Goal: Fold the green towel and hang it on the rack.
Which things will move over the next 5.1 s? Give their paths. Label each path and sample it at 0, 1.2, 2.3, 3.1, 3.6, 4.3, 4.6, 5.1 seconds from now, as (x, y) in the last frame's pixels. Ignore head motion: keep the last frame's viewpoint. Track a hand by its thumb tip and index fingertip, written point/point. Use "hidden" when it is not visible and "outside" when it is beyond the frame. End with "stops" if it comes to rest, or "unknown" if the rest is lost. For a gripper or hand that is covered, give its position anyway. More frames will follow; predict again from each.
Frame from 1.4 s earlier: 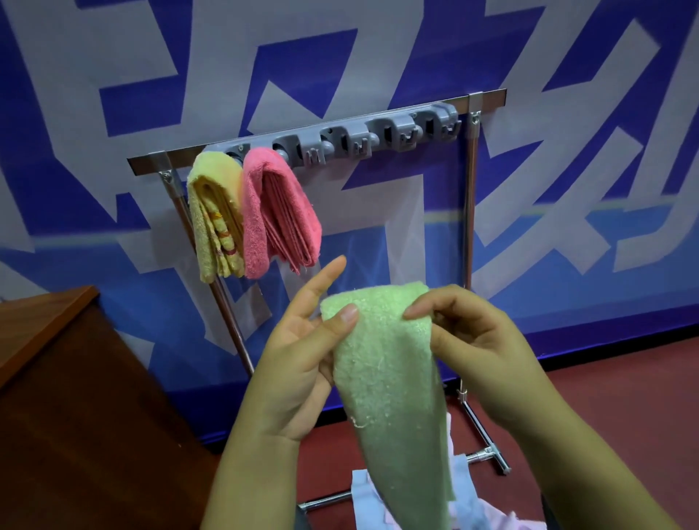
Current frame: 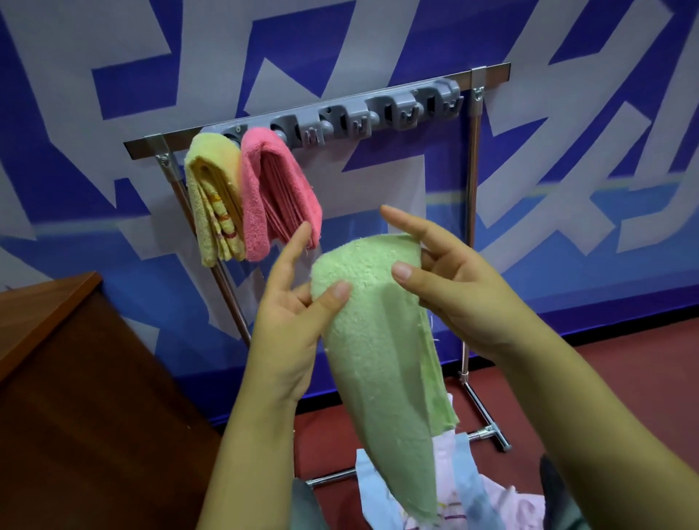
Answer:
light green towel: (382, 366) (374, 345) (359, 240) (329, 194) (328, 196) (327, 197) (325, 200) (338, 206)
left hand: (349, 287)/(314, 223) (344, 238)/(326, 196) (303, 132)/(289, 125) (300, 128)/(268, 80) (305, 125)/(296, 105) (300, 145)/(322, 114) (292, 134)/(318, 124) (310, 145)/(320, 132)
right hand: (392, 272)/(377, 212) (391, 252)/(391, 187) (320, 73)/(297, 86) (268, 4)/(263, 11) (318, 10)/(305, 16) (387, 171)/(378, 158) (379, 186)/(373, 174) (370, 215)/(362, 206)

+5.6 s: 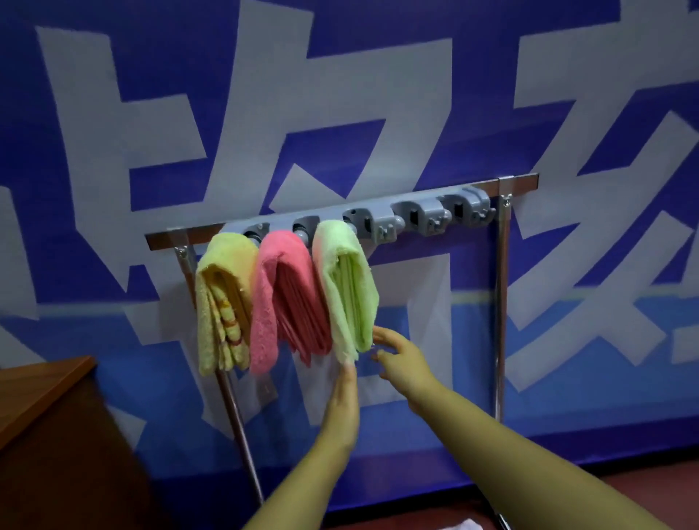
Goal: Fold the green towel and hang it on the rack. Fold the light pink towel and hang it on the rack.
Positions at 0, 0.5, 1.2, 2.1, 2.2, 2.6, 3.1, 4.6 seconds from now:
light pink striped towel: (464, 526) (464, 526) (464, 526) outside outside outside outside outside
left hand: (361, 349)/(354, 350) outside outside outside outside (438, 497)/(430, 469) (389, 467)/(391, 476) (196, 343)/(206, 353)
right hand: (378, 356)/(363, 332) outside outside outside outside/(427, 527) (429, 453)/(419, 433) (418, 400)/(403, 388) (542, 328)/(556, 348)

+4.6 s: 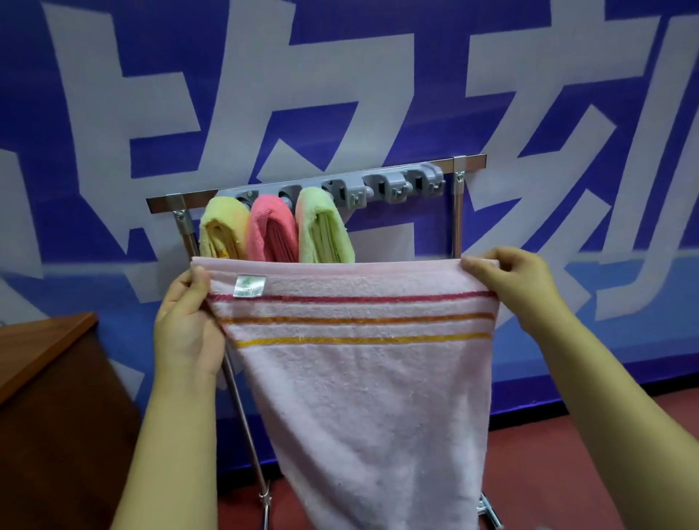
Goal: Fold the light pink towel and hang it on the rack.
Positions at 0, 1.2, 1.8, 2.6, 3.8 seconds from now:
light pink striped towel: (366, 382) (377, 436) (385, 440) (389, 423) (369, 398)
left hand: (206, 266)/(217, 268) (359, 319)/(354, 330) (366, 327)/(376, 324) (372, 401)/(360, 398) (272, 304)/(275, 303)
right hand: (461, 256)/(471, 270) (376, 315)/(369, 317) (369, 317)/(364, 325) (394, 298)/(390, 303) (444, 279)/(435, 285)

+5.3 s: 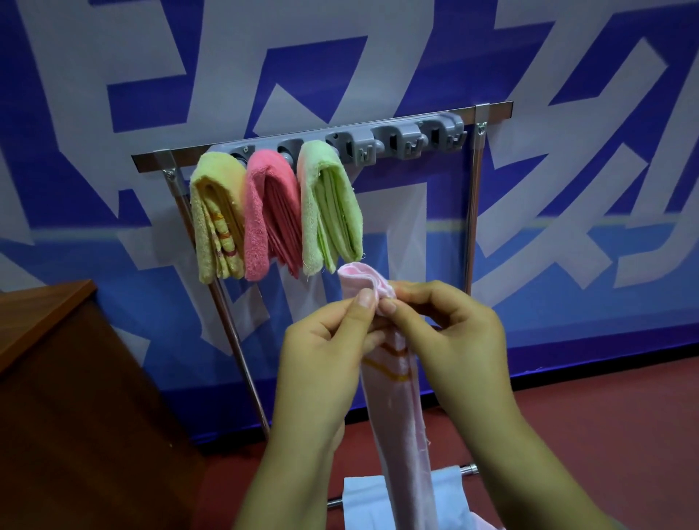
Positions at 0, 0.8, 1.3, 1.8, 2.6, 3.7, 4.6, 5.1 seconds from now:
light pink striped towel: (393, 399) (385, 401) (401, 411) (392, 408) (399, 424) (387, 389) (364, 374) (369, 377)
left hand: (373, 288)/(407, 302) (370, 323)/(352, 295) (351, 322)/(349, 327) (362, 302)/(350, 299) (404, 289)/(397, 268) (356, 245)/(356, 231) (319, 230)/(321, 215) (317, 224)/(318, 208)
right hand: (381, 304)/(380, 296) (407, 300)/(393, 289) (418, 304)/(404, 295) (432, 280)/(420, 280) (401, 282)/(385, 279) (425, 381)/(409, 382) (396, 383)/(408, 392) (402, 372)/(417, 383)

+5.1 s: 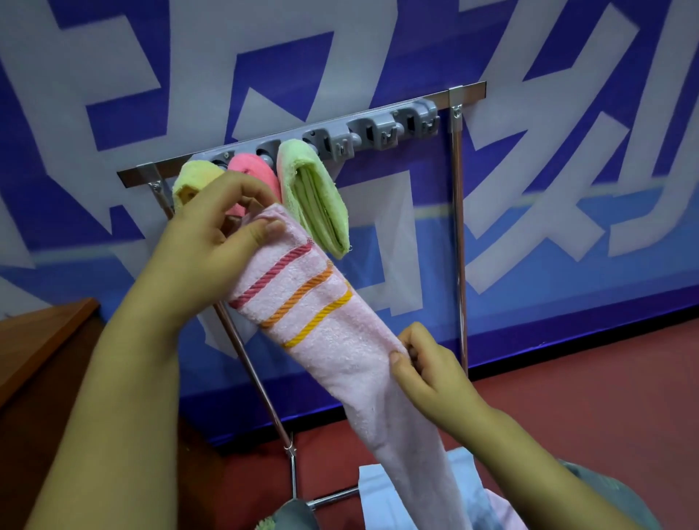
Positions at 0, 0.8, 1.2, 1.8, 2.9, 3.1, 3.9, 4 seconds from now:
light pink striped towel: (352, 361) (341, 380) (364, 405) (356, 403) (367, 387) (354, 384) (360, 367) (363, 373)
left hand: (287, 220)/(284, 205) (303, 223)/(308, 213) (300, 315)/(319, 326) (311, 327)/(278, 271) (340, 286)/(340, 239) (333, 276)/(322, 232) (334, 272)/(309, 216) (336, 269)/(315, 215)
right hand: (389, 355)/(402, 363) (355, 370)/(324, 379) (367, 325)/(343, 315) (356, 328)/(336, 322) (366, 309)/(362, 240) (352, 314)/(334, 301) (370, 269)/(357, 221) (368, 283)/(357, 231)

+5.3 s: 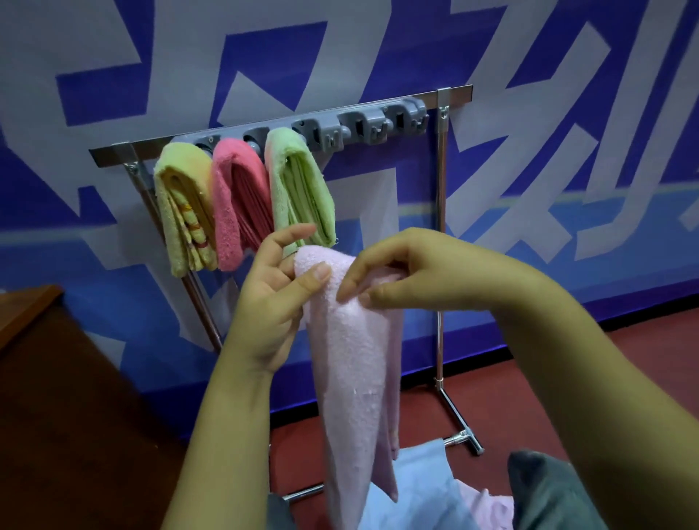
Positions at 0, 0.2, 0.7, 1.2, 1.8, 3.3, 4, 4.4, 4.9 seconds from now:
light pink striped towel: (355, 372) (363, 367) (372, 322) (380, 305) (385, 227) (353, 174) (345, 194) (346, 181) (344, 174)
left hand: (340, 274)/(318, 231) (339, 281)/(316, 236) (359, 362)/(344, 318) (360, 307)/(339, 286) (378, 230)/(363, 203) (337, 153)/(336, 134) (335, 146)/(337, 132) (360, 175)/(324, 155) (380, 346)/(350, 326)
right hand: (360, 299)/(333, 298) (354, 278)/(323, 299) (385, 212)/(360, 231) (378, 208)/(342, 211) (399, 27)/(355, 107) (420, 141)/(410, 127) (396, 196)/(395, 184) (368, 218)/(359, 201) (385, 311)/(380, 305)

